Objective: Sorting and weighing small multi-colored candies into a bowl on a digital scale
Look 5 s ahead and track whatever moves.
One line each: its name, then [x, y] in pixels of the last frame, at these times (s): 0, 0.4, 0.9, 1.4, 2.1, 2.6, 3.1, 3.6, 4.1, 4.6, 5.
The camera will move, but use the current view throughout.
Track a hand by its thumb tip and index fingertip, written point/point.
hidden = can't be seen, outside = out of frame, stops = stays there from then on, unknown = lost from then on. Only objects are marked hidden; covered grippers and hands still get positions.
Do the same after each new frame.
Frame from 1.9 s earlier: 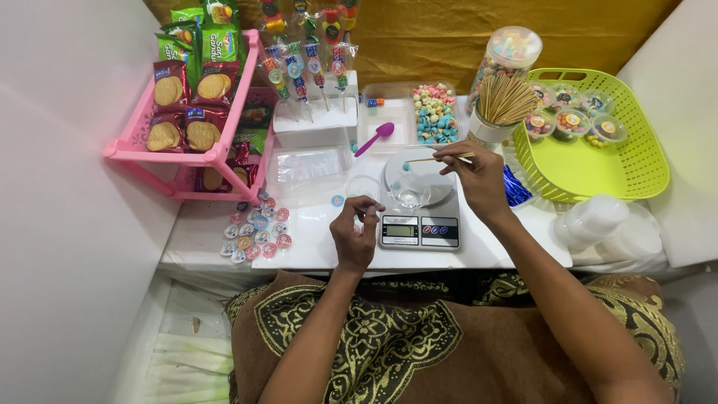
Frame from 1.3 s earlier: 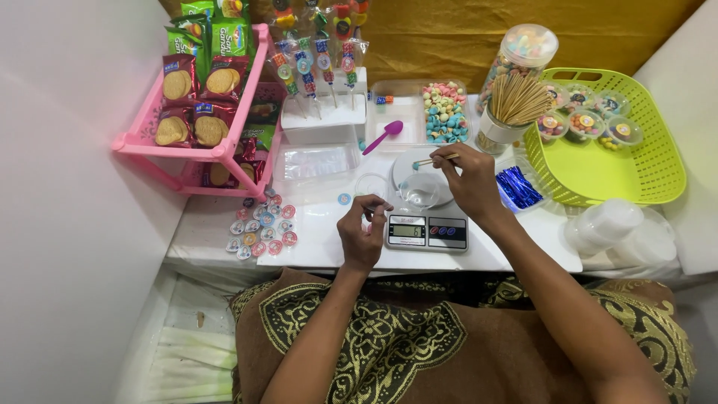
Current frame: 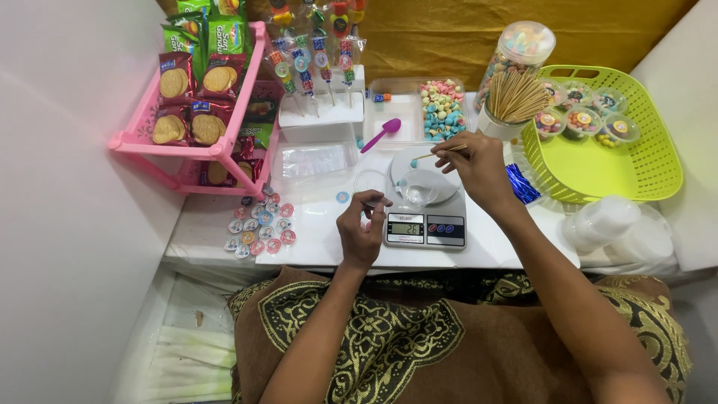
pair of wooden skewers: [442, 153] [441, 154] [462, 148] [453, 153] [431, 191] [427, 200] [443, 183] [397, 208] [383, 209] [419, 198] [450, 160]
clear plastic cup with hinged lid: [412, 190] [415, 188] [413, 190] [407, 186] [406, 175] [403, 172] [405, 173] [403, 172] [400, 172] [403, 172] [405, 177]
small blue candy: [414, 164] [415, 162] [421, 165] [397, 181] [397, 179] [399, 179] [413, 159] [401, 167] stops
small blue candy: hidden hidden hidden hidden hidden hidden hidden [357, 197] [355, 198] [374, 195] [415, 174]
left hand: [380, 203]/[382, 196] [380, 202]/[385, 189] [382, 200]/[378, 179] [380, 194]/[380, 181] [374, 175]/[378, 157] [367, 172]/[372, 156] [366, 173]/[365, 154] [357, 169]/[365, 154] [358, 171]/[364, 155] [357, 172]/[365, 157] [362, 180]/[368, 169]
right hand: [440, 153]/[432, 150] [435, 154]/[431, 152] [467, 143]/[460, 143] [453, 152]/[449, 154] [420, 190]/[413, 189] [420, 194]/[413, 193] [442, 180]/[433, 181] [395, 208]/[390, 208] [375, 210]/[368, 208] [411, 193]/[406, 196] [441, 156]/[438, 161]

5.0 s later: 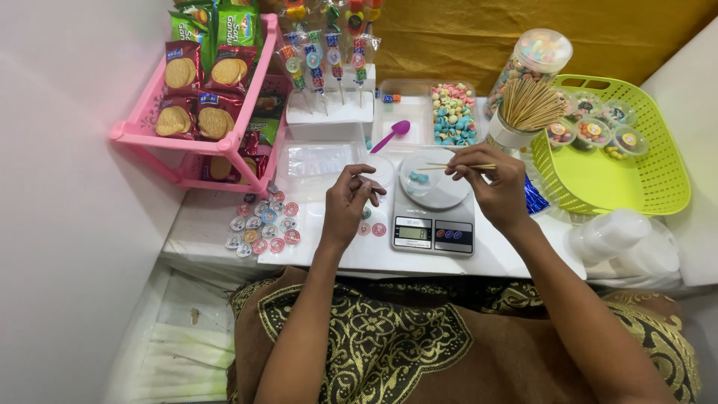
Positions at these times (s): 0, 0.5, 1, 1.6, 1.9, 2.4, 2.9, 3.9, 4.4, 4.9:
pair of wooden skewers: [460, 167] [405, 128] [386, 123] [378, 127] [381, 128] [470, 145] [479, 171] [480, 151] stops
small blue candy: [369, 145] [369, 145] [369, 145] [362, 143] [365, 146] [421, 157] hidden hidden hidden hidden
left hand: [369, 183]/[375, 172] [378, 195]/[384, 185] [377, 196]/[383, 186] [379, 198]/[385, 187] [379, 196]/[385, 186] [379, 195]/[385, 184] [382, 195]/[387, 182] stops
right hand: [451, 162]/[448, 167] [397, 131]/[394, 130] [384, 121]/[381, 123] [374, 132]/[366, 131] [380, 126]/[375, 125] [474, 140]/[468, 143] [480, 170]/[471, 173] [482, 144]/[473, 144] [478, 139]/[471, 142] [483, 137]/[474, 141]

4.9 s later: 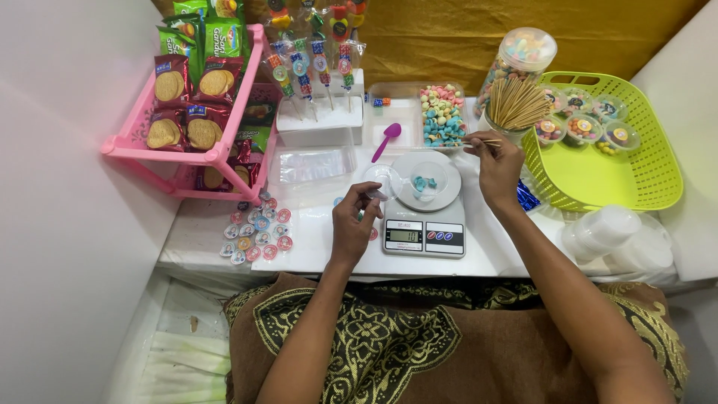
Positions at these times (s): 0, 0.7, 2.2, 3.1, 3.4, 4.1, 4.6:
pair of wooden skewers: [469, 144] [477, 140] [491, 142] [481, 137] [471, 141] [460, 149] [474, 143]
right hand: [474, 135]/[465, 139] [479, 133]/[471, 137] [504, 133]/[490, 139] [479, 130]/[476, 136] [472, 134]/[467, 139] [460, 148]/[458, 147] [475, 140]/[472, 140]

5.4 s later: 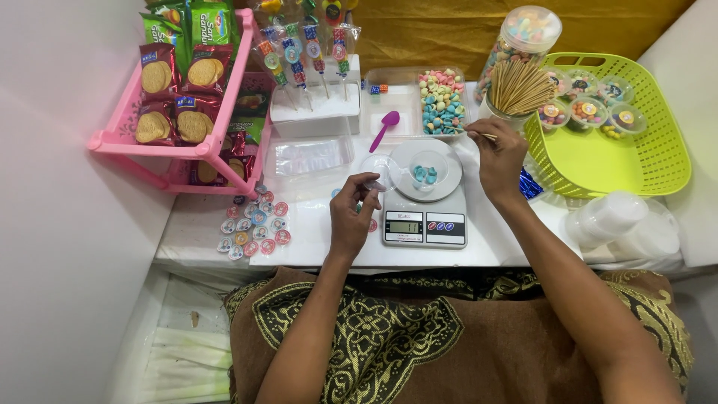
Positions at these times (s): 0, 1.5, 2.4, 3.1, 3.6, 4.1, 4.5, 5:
pair of wooden skewers: [471, 131] [464, 155] [458, 157] [489, 124] [478, 125] stops
right hand: [467, 127]/[463, 130] [465, 143]/[458, 155] [456, 147]/[450, 158] [487, 116]/[479, 122] [478, 117]/[470, 125] [483, 114]/[472, 123] [480, 114]/[468, 125] [479, 117]/[466, 126]

